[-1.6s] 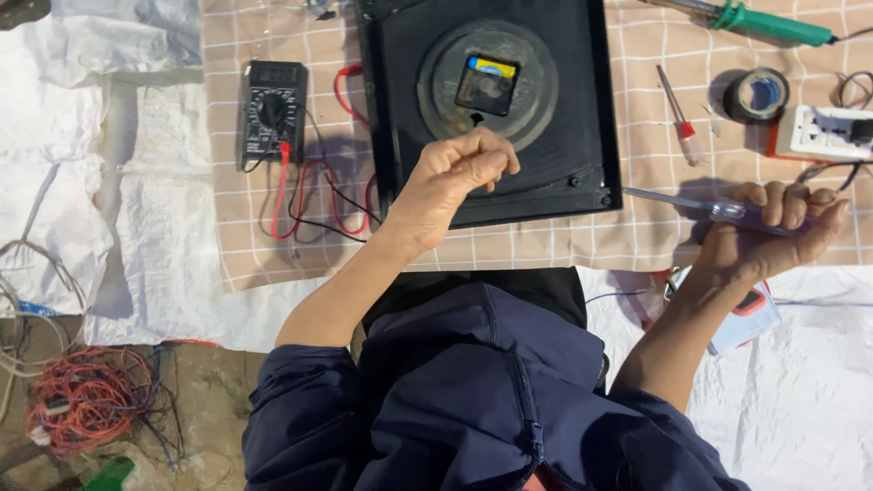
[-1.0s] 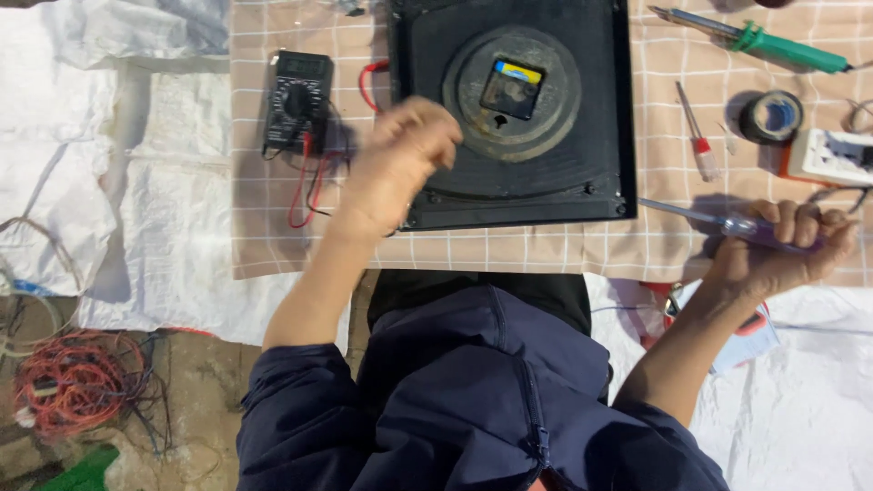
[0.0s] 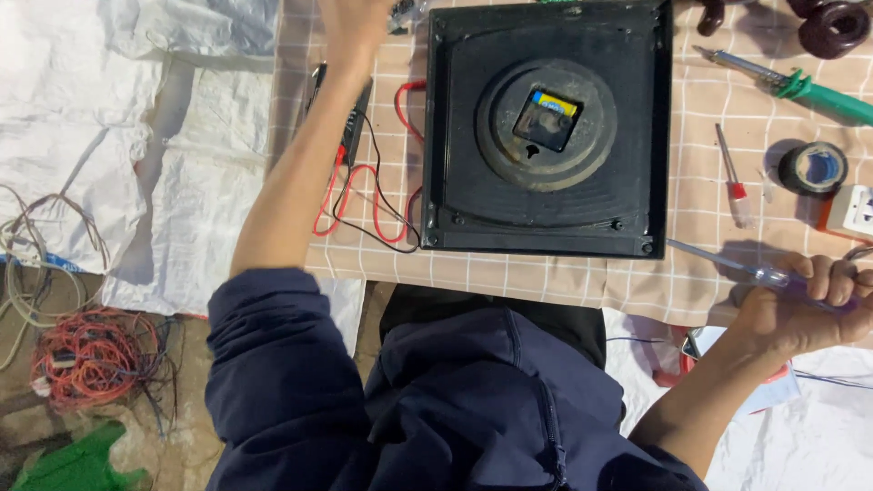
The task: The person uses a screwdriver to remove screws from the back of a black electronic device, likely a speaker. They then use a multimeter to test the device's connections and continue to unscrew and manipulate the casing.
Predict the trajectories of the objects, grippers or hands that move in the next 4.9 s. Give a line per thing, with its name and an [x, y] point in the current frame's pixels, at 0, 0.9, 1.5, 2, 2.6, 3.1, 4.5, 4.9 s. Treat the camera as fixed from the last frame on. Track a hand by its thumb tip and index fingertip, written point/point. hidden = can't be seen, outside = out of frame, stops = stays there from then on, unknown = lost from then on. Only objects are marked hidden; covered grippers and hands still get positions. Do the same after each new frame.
left hand: [409, 1]/outside [426, 206]/[446, 216] [533, 218]/[536, 222] [618, 209]/[609, 224] [631, 208]/[628, 221] [619, 233]/[643, 204] [407, 75]/[395, 48] [419, 83]/[389, 80]
right hand: [871, 290]/[853, 296] [866, 297]/[839, 299] outside/[866, 291] outside/[865, 290] outside/[864, 291] outside/[864, 292] outside/[870, 290] outside/[872, 288]

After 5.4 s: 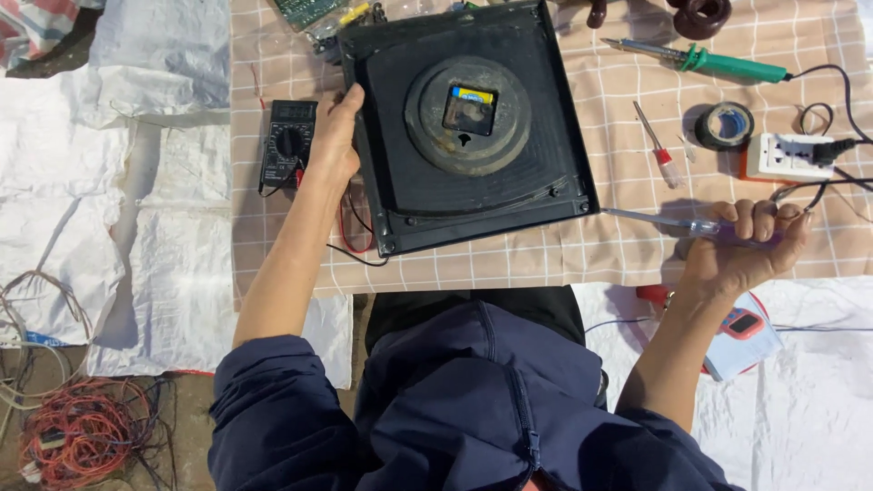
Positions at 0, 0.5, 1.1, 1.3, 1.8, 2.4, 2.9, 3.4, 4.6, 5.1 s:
left hand: [359, 88]/[348, 96] [344, 90]/[333, 100] [354, 118]/[344, 124] [361, 137]/[356, 136] [490, 155]/[496, 127] [582, 183]/[586, 153] [569, 184]/[597, 139] [560, 176]/[590, 150] [594, 163]/[567, 154] [389, 75]/[388, 59]

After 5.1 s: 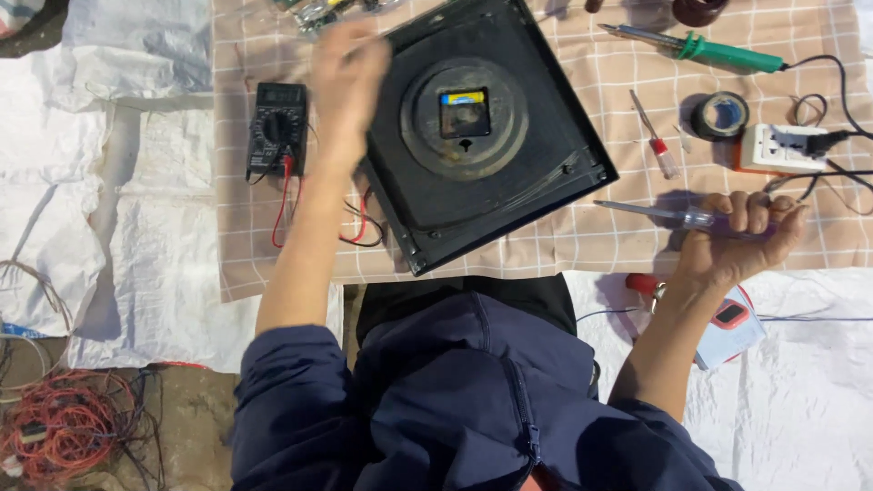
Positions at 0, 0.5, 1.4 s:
black square plastic casing: [464, 121] [461, 117] [476, 104]
left hand: [384, 54]/[383, 37] [308, 82]/[318, 74] [325, 51]/[321, 48]

